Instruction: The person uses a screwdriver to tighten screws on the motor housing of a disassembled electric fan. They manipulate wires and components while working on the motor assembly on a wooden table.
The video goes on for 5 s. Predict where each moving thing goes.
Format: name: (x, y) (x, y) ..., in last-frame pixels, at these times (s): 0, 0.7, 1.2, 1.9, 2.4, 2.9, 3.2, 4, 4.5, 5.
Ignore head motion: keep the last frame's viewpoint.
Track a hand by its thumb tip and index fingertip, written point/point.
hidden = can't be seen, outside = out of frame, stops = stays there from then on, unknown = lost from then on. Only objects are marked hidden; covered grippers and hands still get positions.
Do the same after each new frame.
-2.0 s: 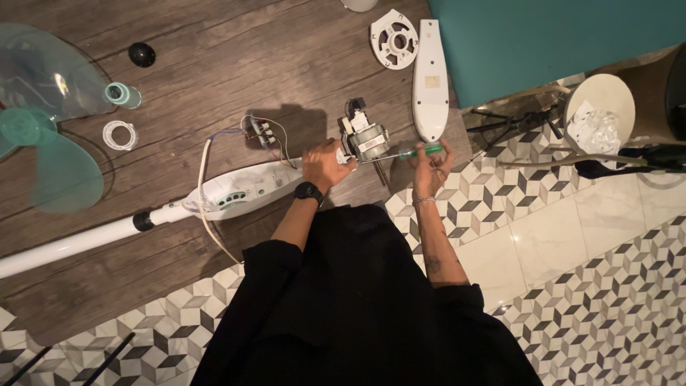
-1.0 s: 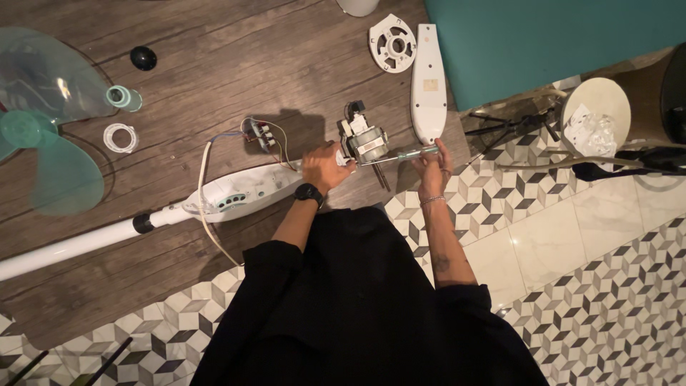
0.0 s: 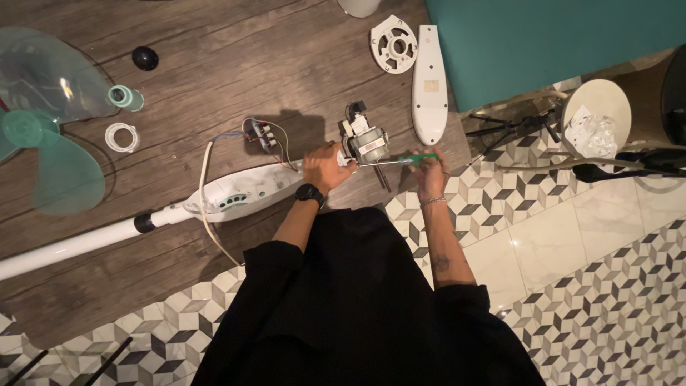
green-handled screwdriver: (412, 160) (405, 159) (394, 166) (375, 173) (376, 172) (382, 123) (336, 83) (336, 79) (378, 145) (385, 145)
left hand: (356, 164)/(341, 150) (355, 163)/(340, 149) (354, 162)/(341, 148) (358, 166)/(340, 147) (355, 163)/(340, 152) (352, 164)/(338, 149) (350, 163)/(338, 147) (349, 157)/(334, 143) (350, 168)/(334, 142) (345, 175)/(334, 144)
right hand: (426, 156)/(435, 147) (420, 154)/(431, 145) (372, 166)/(376, 166) (357, 168)/(361, 169) (359, 168)/(361, 168) (365, 119)/(370, 117) (324, 89)/(335, 78) (326, 90)/(331, 69) (355, 163)/(374, 116) (359, 163)/(373, 119)

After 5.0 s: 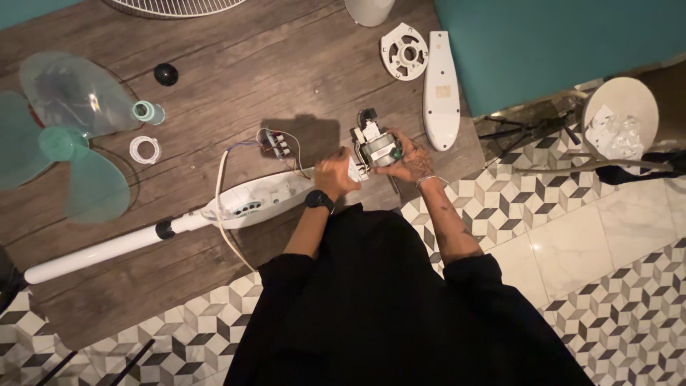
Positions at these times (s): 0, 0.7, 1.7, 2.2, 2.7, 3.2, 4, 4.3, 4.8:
green-handled screwdriver: (398, 154) (402, 149) (418, 144) (413, 149) (437, 152) (430, 150) (434, 150) (436, 146) (443, 153)
metal fan motor: (379, 146) (379, 143) (394, 136) (391, 134) (390, 130) (403, 135) (401, 136) (399, 138) (396, 141)
white fan stand with control housing: (210, 213) (214, 221) (207, 222) (210, 226) (211, 223) (221, 214) (236, 232) stops
left hand: (359, 184)/(347, 154) (353, 187)/(343, 146) (345, 184)/(334, 154) (334, 175)/(334, 147) (334, 170)/(333, 140) (343, 158)/(344, 123) (348, 163)/(350, 131) (350, 169)/(354, 138) (365, 171)/(356, 140)
right hand: (372, 172)/(385, 130) (371, 169)/(389, 130) (389, 160)/(409, 127) (386, 161)/(411, 123) (412, 157)/(434, 126) (406, 162)/(426, 125) (411, 159)/(425, 130) (414, 160)/(427, 125) (421, 155)/(430, 132)

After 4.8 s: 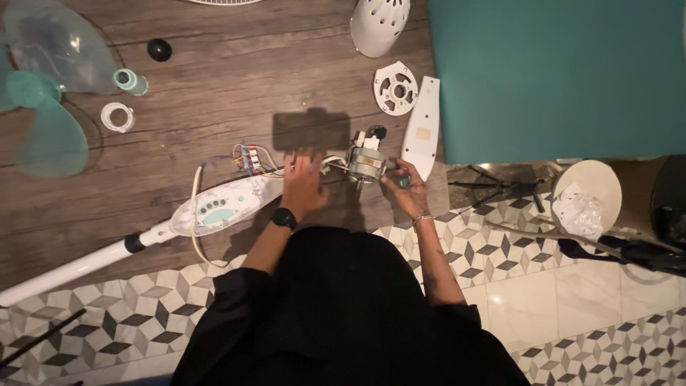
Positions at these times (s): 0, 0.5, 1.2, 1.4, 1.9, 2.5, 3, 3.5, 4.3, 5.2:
green-handled screwdriver: (404, 183) (399, 184) (390, 172) (388, 169) (391, 167) (390, 168) (405, 174) (449, 170) (433, 159) (432, 135)
metal fan motor: (367, 162) (370, 157) (371, 151) (370, 150) (372, 139) (369, 150) (372, 152) (376, 149) (377, 138) (379, 128)
white fan stand with control housing: (179, 224) (185, 210) stops
left hand: (322, 185)/(318, 153) (363, 163)/(353, 141) (372, 143)/(361, 136) (371, 146)/(366, 140) (368, 154)/(356, 113) (364, 173)/(354, 127) (371, 174)/(370, 132) (378, 179)/(372, 130) (378, 162)/(373, 117) (381, 151)/(373, 110)
right hand: (382, 181)/(396, 161) (384, 166)/(384, 173) (371, 155)/(369, 177) (369, 156)/(370, 176) (364, 165)/(388, 137) (364, 174)/(384, 135) (388, 176)/(406, 145) (455, 167)/(466, 161) (439, 159)/(465, 154) (440, 131)/(466, 125)

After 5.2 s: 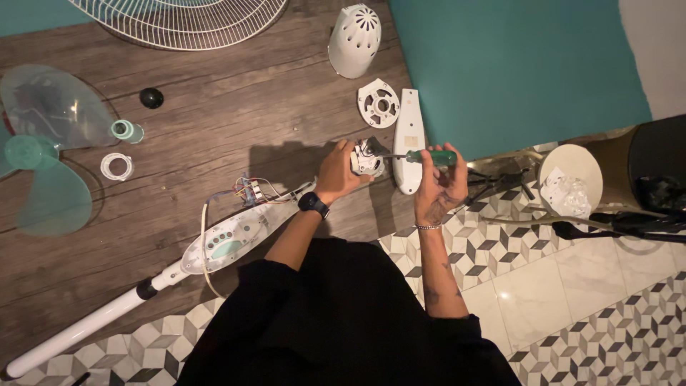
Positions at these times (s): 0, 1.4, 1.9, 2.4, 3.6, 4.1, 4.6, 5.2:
green-handled screwdriver: (418, 157) (399, 142) (400, 142) (403, 144) (410, 141) (411, 141) (398, 139) (395, 138)
right hand: (425, 151)/(446, 142) (395, 144)/(403, 124) (402, 145)/(408, 131) (407, 147)/(415, 130) (424, 139)/(436, 122) (425, 138)/(437, 121) (387, 142)/(399, 124) (393, 143)/(393, 128)

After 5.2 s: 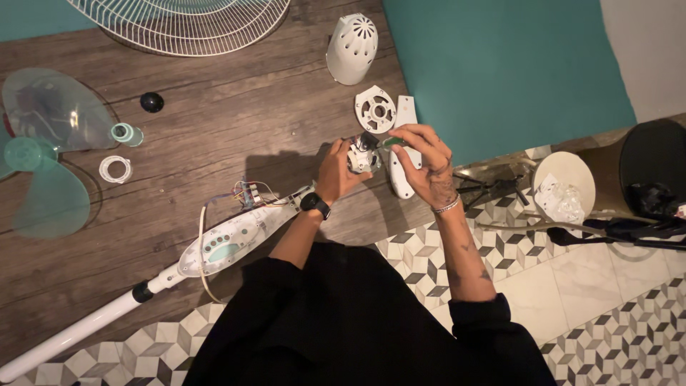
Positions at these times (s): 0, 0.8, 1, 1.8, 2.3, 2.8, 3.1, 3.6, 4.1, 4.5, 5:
green-handled screwdriver: (392, 143) (398, 143) (396, 142) (398, 140) (399, 138) (397, 137) (397, 139) (399, 141) (397, 137) (396, 140) (406, 139)
right hand: (391, 148)/(391, 133) (392, 146)/(403, 128) (395, 146)/(401, 128) (398, 147)/(405, 126) (403, 140)/(410, 119) (399, 143)/(408, 120) (389, 142)/(406, 120) (393, 142)/(405, 125) (390, 140)/(402, 123) (391, 149)/(403, 124) (413, 143)/(430, 117)

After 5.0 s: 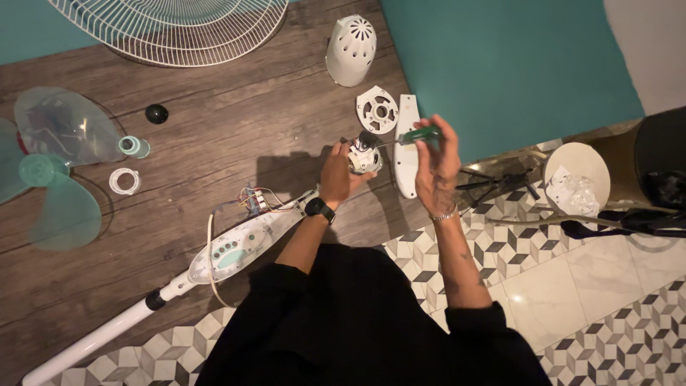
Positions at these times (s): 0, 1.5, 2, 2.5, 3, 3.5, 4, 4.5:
green-handled screwdriver: (409, 137) (404, 161) (379, 167) (373, 163) (382, 160) (385, 153) (382, 152) (386, 148)
right hand: (417, 142)/(433, 115) (414, 162)/(437, 139) (368, 171)/(377, 151) (364, 171)/(368, 150) (376, 168)/(376, 149) (378, 158)/(384, 136) (381, 158)/(382, 137) (383, 150)/(383, 128)

